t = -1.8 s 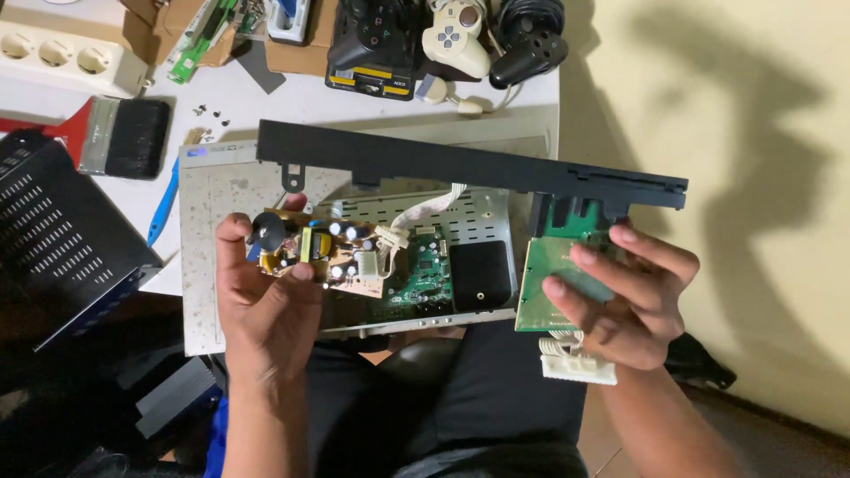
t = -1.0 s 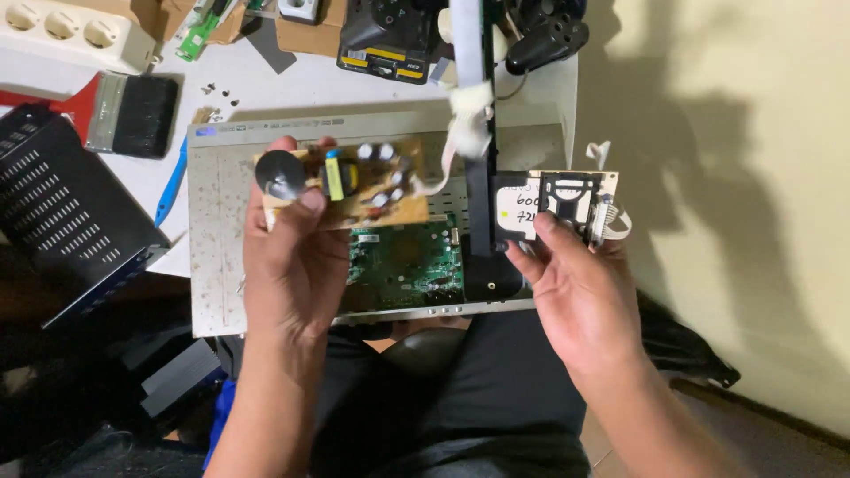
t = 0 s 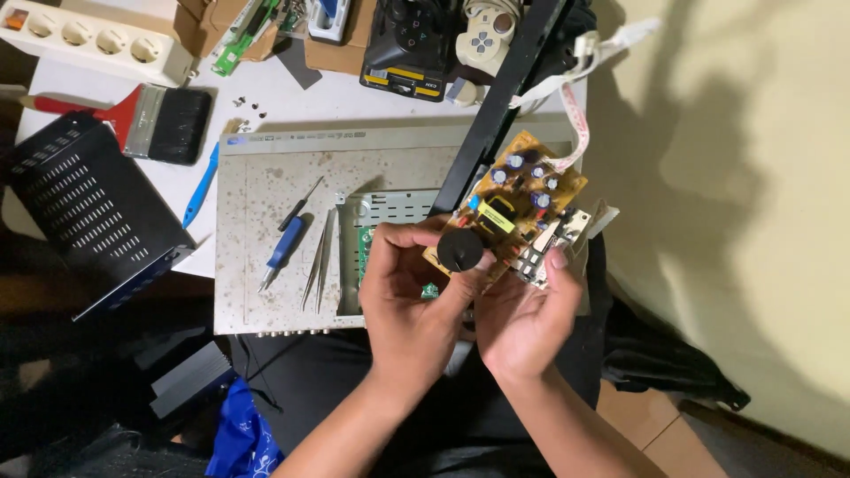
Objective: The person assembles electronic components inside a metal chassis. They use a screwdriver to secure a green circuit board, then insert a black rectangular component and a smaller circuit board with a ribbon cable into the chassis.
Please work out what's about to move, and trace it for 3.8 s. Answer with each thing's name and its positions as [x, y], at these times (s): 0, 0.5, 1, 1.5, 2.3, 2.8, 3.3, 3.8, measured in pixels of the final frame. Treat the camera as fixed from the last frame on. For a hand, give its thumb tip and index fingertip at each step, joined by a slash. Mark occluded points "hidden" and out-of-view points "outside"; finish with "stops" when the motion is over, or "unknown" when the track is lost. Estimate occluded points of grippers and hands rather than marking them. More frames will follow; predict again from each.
yellow power supply circuit board: [502, 212] [509, 209] [497, 183] [516, 209] [494, 228] [490, 198] stops
black front panel with attached card reader board: [502, 100] [467, 103] [437, 75] [458, 65] [455, 74] [474, 78] [484, 84] [477, 85]
left hand: [485, 269]/[442, 248] [384, 235]/[390, 210] [436, 176]/[414, 115] [393, 126]/[390, 76] [395, 123]/[390, 79] [406, 131]/[405, 88] [417, 138]/[413, 99] [410, 140]/[404, 100]
right hand: [554, 258]/[530, 210] [518, 236]/[536, 184] [526, 214]/[517, 211] [541, 233]/[538, 211] [516, 268]/[525, 204] [504, 270]/[503, 222] [504, 249]/[501, 218] [510, 246]/[507, 222]

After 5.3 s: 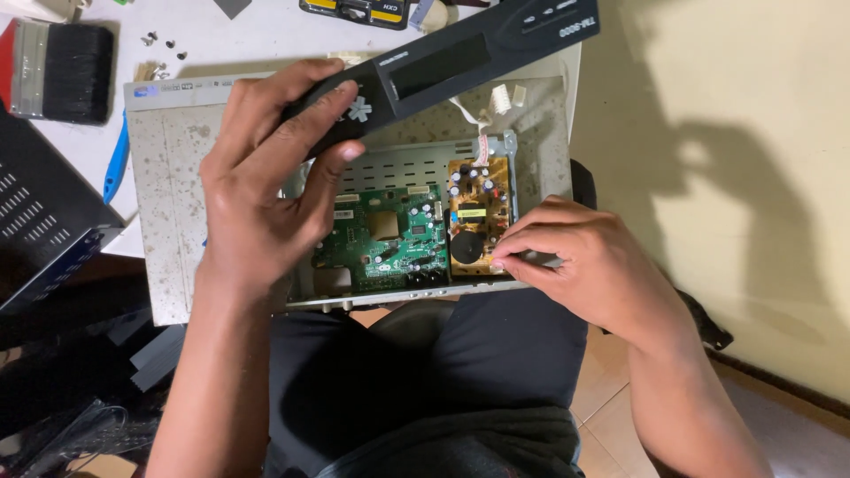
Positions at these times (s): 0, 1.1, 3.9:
black front panel with attached card reader board: [445, 69] [428, 87] [460, 38]
left hand: [367, 139]/[354, 90] [351, 159]/[337, 113] [343, 9]/outside
right hand: [504, 267]/[498, 253] [501, 270]/[489, 219] [504, 267]/[497, 230]

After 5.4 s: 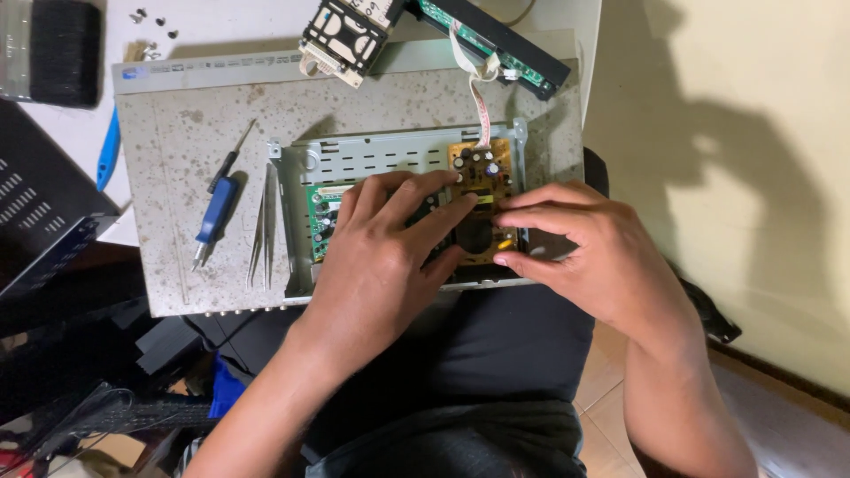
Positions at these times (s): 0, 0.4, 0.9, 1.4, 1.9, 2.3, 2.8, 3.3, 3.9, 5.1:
yellow power supply circuit board: [482, 202] [478, 201] [483, 201] [480, 199] [486, 198] [482, 181] [482, 182] [488, 182] [484, 179] [476, 180]
left hand: [453, 253]/[467, 197] [422, 223]/[445, 154] [140, 29]/[119, 0] outside [467, 237]/[482, 214] [501, 251]/[540, 225] [499, 256]/[528, 235] [508, 263]/[547, 223] [488, 255]/[502, 243] [465, 259]/[461, 268]
right hand: [503, 259]/[495, 218] [504, 263]/[496, 219] [516, 262]/[507, 221] [506, 260]/[503, 225] [512, 257]/[495, 224] [523, 261]/[513, 246] [522, 250]/[521, 253] [519, 249]/[511, 248] [522, 255]/[505, 243] [520, 253]/[506, 222]

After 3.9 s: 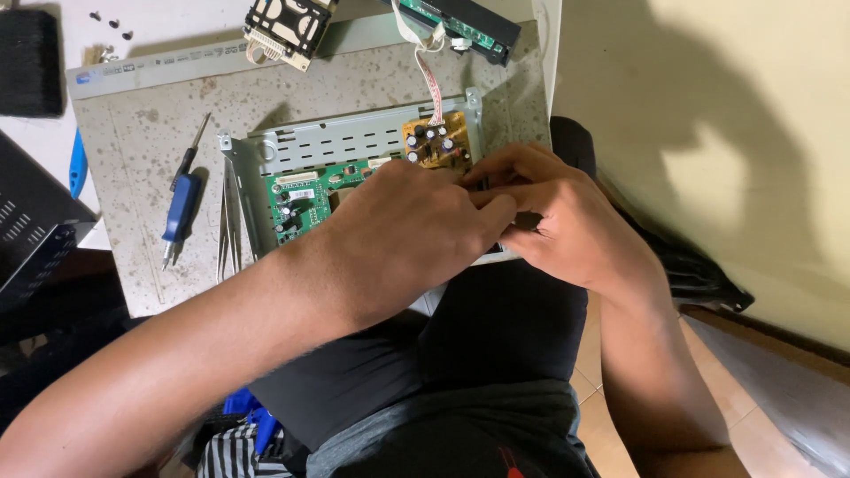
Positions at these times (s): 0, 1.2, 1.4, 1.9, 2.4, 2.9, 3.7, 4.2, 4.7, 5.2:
yellow power supply circuit board: [438, 149] [433, 148] [429, 150] [433, 179] [432, 179] [433, 176] [439, 178] [438, 171] stops
blue-handled screwdriver: [178, 218] [178, 218] [178, 218] [178, 218] [170, 217] [118, 194] [281, 215] [429, 239] [433, 238] [444, 251]
left hand: [457, 229]/[469, 216] [433, 236]/[430, 245] [424, 238]/[441, 251] [369, 243]/[382, 219] [201, 256]/[145, 208] [130, 221]/[108, 210] [267, 256]/[273, 196] [447, 261]/[441, 212] [436, 246]/[431, 195] [438, 250]/[460, 207]
right hand: [494, 227]/[475, 216] [491, 225]/[472, 194] [485, 222]/[470, 196] [469, 234]/[455, 226] [474, 238]/[459, 212] [469, 233]/[458, 200] [474, 232]/[431, 205] [477, 237]/[455, 219] [479, 232]/[461, 219] [479, 231]/[467, 215]

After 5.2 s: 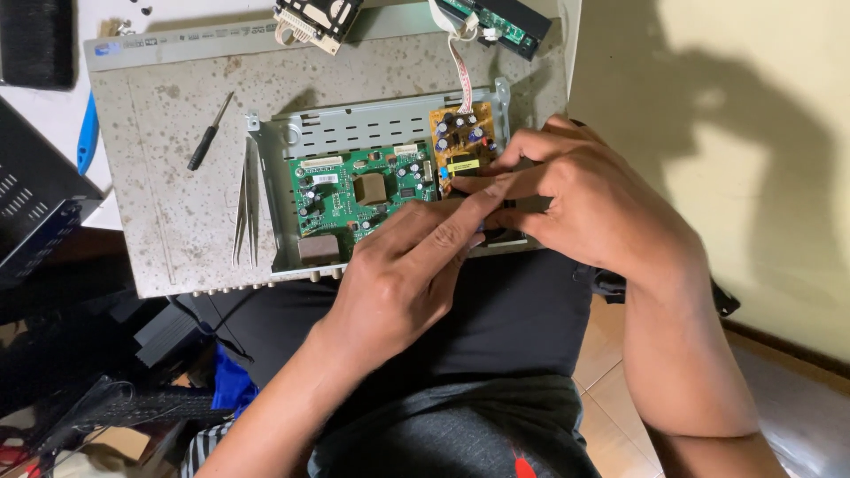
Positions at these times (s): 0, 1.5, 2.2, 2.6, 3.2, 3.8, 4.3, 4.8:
left hand: [466, 235]/[495, 189] [483, 261]/[506, 229] [484, 256]/[516, 216] [488, 242]/[512, 203] [508, 247]/[508, 212] [458, 249]/[472, 225] [462, 221]/[454, 180] [462, 225]/[458, 186]
right hand: [502, 221]/[490, 204] [529, 216]/[478, 201] [531, 209]/[464, 193] [511, 210]/[463, 187] [499, 222]/[464, 180] [510, 218]/[508, 200] [504, 218]/[494, 184] [496, 227]/[501, 195]

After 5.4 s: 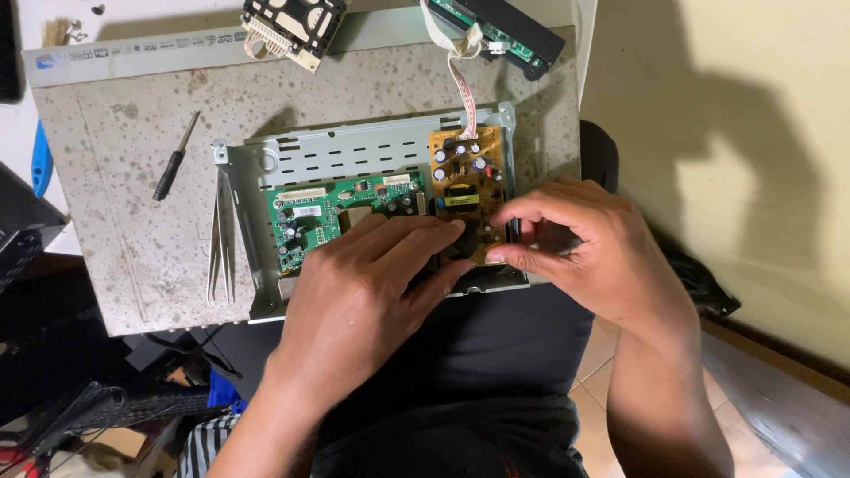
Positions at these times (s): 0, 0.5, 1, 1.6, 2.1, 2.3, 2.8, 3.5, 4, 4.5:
blue-handled screwdriver: hidden hidden hidden hidden hidden hidden outside outside outside [468, 102]
left hand: [459, 265]/[453, 227] [457, 264]/[451, 219] [453, 258]/[450, 215] [455, 260]/[450, 218] [449, 258]/[446, 214] [455, 270]/[445, 210] outside [59, 14]/outside [177, 9]/outside [488, 116]/[489, 113]
right hand: [493, 265]/[499, 229] [491, 261]/[498, 225] [491, 258]/[497, 219] [490, 257]/[497, 223] [489, 257]/[495, 218] [498, 255]/[499, 212] [513, 238]/[507, 200] [513, 242]/[512, 203] [499, 248]/[498, 209] [498, 244]/[497, 211]

